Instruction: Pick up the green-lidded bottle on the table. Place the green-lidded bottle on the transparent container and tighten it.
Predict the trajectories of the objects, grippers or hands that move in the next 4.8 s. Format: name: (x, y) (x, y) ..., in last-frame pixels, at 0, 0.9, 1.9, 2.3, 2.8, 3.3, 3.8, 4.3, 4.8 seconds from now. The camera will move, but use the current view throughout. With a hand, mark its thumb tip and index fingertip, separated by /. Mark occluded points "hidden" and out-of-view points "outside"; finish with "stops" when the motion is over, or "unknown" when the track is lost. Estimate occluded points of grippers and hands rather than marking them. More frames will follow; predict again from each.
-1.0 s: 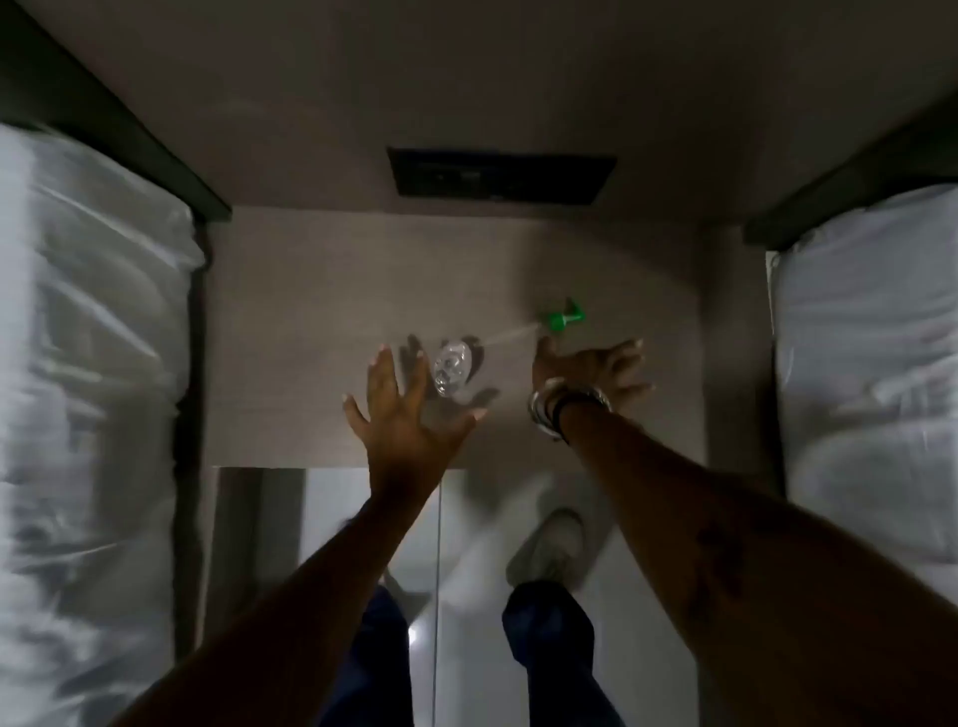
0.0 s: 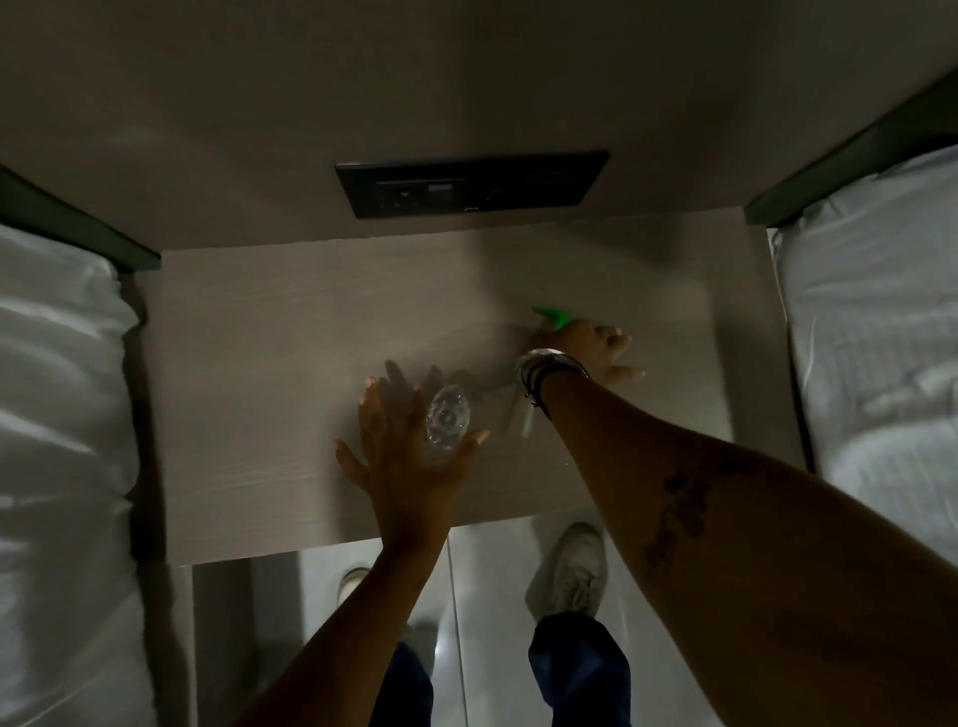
green pump lid with tube: (555, 322) (550, 275) (454, 415) (453, 428) (457, 429) (456, 430) (454, 422) (460, 426) (461, 437)
left hand: (480, 433)/(415, 383) (479, 430)/(438, 391) (461, 447)/(451, 385) (458, 449)/(453, 391) (463, 452)/(455, 388) (455, 456)/(453, 390) (456, 457)/(450, 393) (455, 456)/(453, 390) (458, 452)/(458, 392)
right hand: (553, 328)/(586, 334) (540, 297)/(548, 286) (453, 424)/(451, 393) (452, 439)/(459, 412) (456, 443)/(463, 394) (458, 446)/(442, 412) (460, 446)/(445, 400) (434, 452)/(462, 400) (433, 470)/(447, 392)

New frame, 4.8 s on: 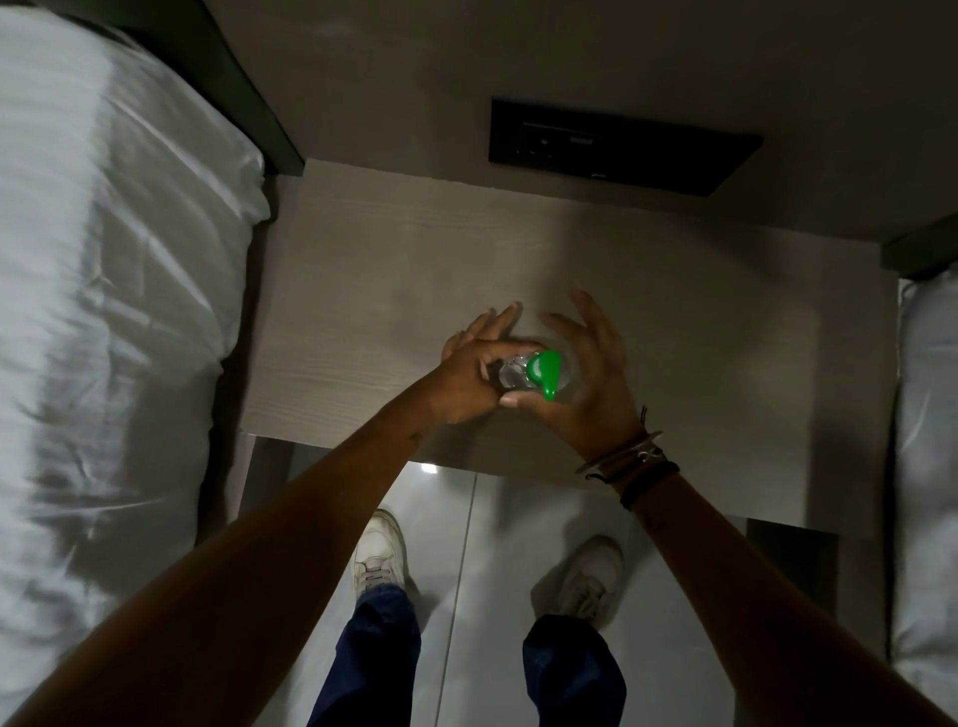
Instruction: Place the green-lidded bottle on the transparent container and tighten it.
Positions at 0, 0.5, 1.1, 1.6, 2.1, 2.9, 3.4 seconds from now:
green pump lid with tube: (545, 372) (545, 369) (555, 362) (563, 368) (566, 368) (561, 374) (563, 379)
right hand: (505, 401)/(538, 332) (532, 389)/(541, 347) (509, 394)/(553, 341) (530, 389)/(553, 343) (534, 385)/(564, 350) (547, 389)/(551, 355) (548, 394)/(577, 378)

